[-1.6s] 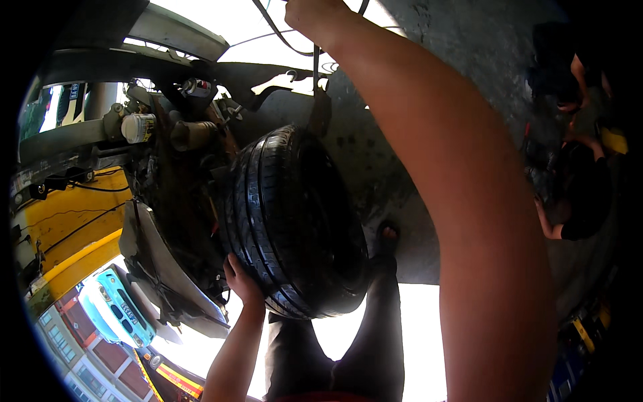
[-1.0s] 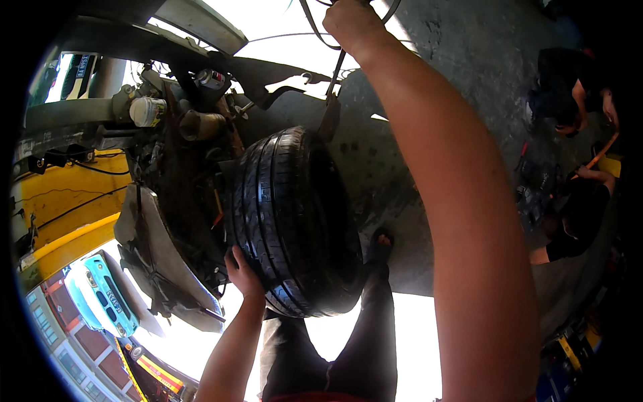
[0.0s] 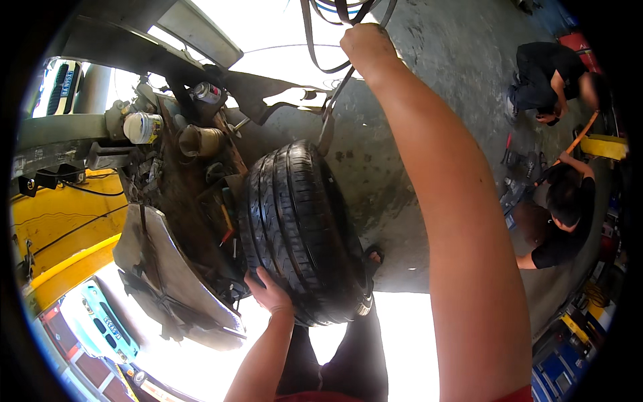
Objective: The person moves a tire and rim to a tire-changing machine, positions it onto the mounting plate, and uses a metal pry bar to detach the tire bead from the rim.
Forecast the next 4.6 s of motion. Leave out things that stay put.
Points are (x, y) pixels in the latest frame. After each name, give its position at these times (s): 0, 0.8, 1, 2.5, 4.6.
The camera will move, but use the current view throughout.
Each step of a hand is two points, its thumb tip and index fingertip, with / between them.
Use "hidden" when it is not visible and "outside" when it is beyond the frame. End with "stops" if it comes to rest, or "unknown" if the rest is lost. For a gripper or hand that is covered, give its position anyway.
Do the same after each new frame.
black tire on rim: (304, 233) (300, 238) (299, 239) (300, 233) (315, 256)
metal bead breaker lever with blade: (337, 93) (334, 101) (332, 104) (327, 102) (342, 98)
left hand: (258, 268)/(248, 269) (255, 269)/(246, 268) (254, 269)/(246, 268) (263, 278)/(254, 276) (291, 320)/(278, 311)
right hand: (365, 47)/(361, 48) (361, 62)/(357, 60) (356, 66)/(353, 65) (368, 40)/(370, 32) (404, 47)/(399, 42)

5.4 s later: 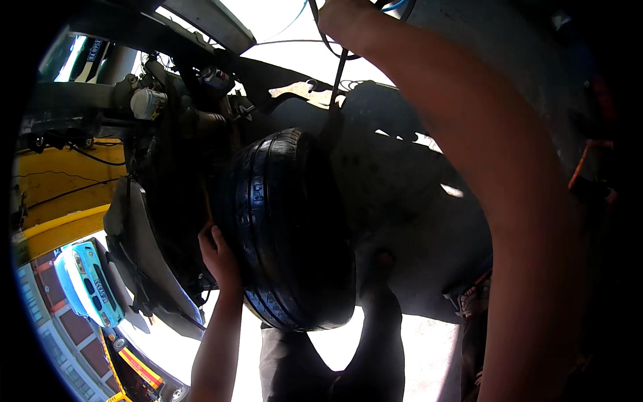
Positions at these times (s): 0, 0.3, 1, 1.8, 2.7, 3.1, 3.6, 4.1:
black tire on rim: (286, 230) (289, 231) (285, 233) (283, 233) (274, 223) (269, 222) (273, 220) (272, 227)
metal bead breaker lever with blade: (338, 80) (333, 93) (336, 90) (336, 90) (335, 102) (335, 101) (333, 105) (330, 115)
left hand: (214, 229)/(211, 224) (221, 244)/(217, 236) (228, 243)/(218, 234) (230, 241)/(218, 234) (242, 246)/(226, 238) (243, 246)/(226, 238) (241, 247)/(225, 231) (246, 246)/(234, 227)
right hand: (359, 25)/(357, 20) (316, 16)/(316, 11) (367, 45)/(352, 39) (361, 45)/(358, 38) (360, 66)/(358, 67) (367, 71)/(368, 73) (351, 73)/(352, 75) (342, 85)/(344, 86)

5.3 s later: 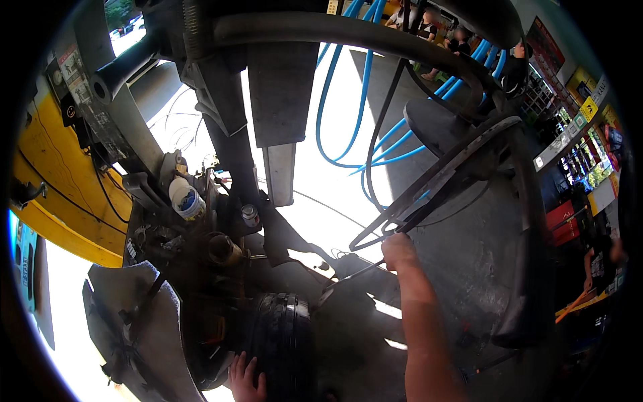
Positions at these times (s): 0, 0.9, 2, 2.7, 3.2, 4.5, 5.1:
black tire on rim: (278, 348) (282, 383) (291, 400) (289, 379) (286, 366) stops
metal bead breaker lever with blade: (350, 276) (360, 258) (310, 321) (362, 279) (374, 277) (359, 281) (356, 281)
left hand: (264, 373)/(255, 357) outside outside outside/(240, 396) (247, 347)/(222, 338) (253, 349)/(230, 342) (254, 351)/(231, 345)
right hand: (390, 259)/(390, 255) (406, 226)/(407, 220) (275, 372)/(283, 352) (416, 239)/(419, 234) (395, 248)/(394, 247) (394, 262)/(387, 256) (392, 265)/(383, 257)

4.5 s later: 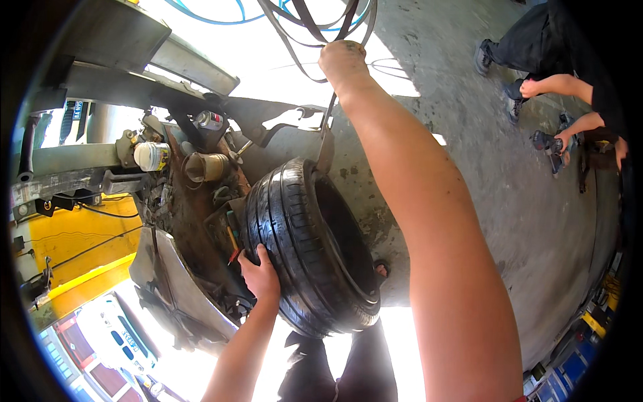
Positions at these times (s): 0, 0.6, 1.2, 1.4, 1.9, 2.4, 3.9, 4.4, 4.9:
black tire on rim: (309, 247) (310, 248) (310, 248) (309, 249) (309, 251) (307, 251) (341, 262) (354, 265) (330, 290)
metal bead breaker lever with blade: (330, 111) (328, 113) (326, 115) (325, 117) (321, 129) (322, 129) (325, 118) (325, 118) (320, 152)
left hand: (259, 246)/(243, 250) (261, 248)/(244, 252) (262, 249)/(244, 252) (262, 248)/(244, 252) (261, 248)/(242, 252) (262, 248)/(243, 253) (326, 307)/(331, 303) (358, 316)/(355, 311) (323, 343)/(309, 336)
right hand: (362, 70)/(348, 67) (361, 74)/(345, 71) (359, 77)/(346, 76) (359, 82)/(347, 81) (354, 95)/(342, 95) (343, 95)/(339, 88) (356, 91)/(342, 73) (392, 275)/(380, 275) (355, 128)/(356, 114)

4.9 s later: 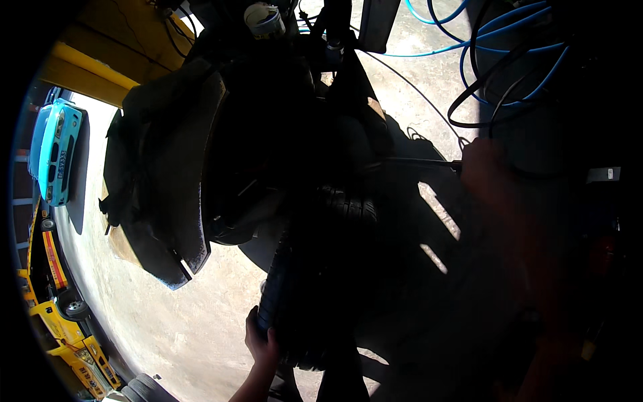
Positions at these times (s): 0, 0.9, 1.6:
black tire on rim: (318, 279) (326, 224) (329, 222)
metal bead breaker lever with blade: (407, 161) (444, 141) (420, 144)
left hand: (274, 327)/(256, 308) (270, 178)/(257, 176) (269, 181)/(260, 180)
right hand: (466, 172)/(473, 165) (500, 130)/(500, 126) (470, 124)/(466, 110)

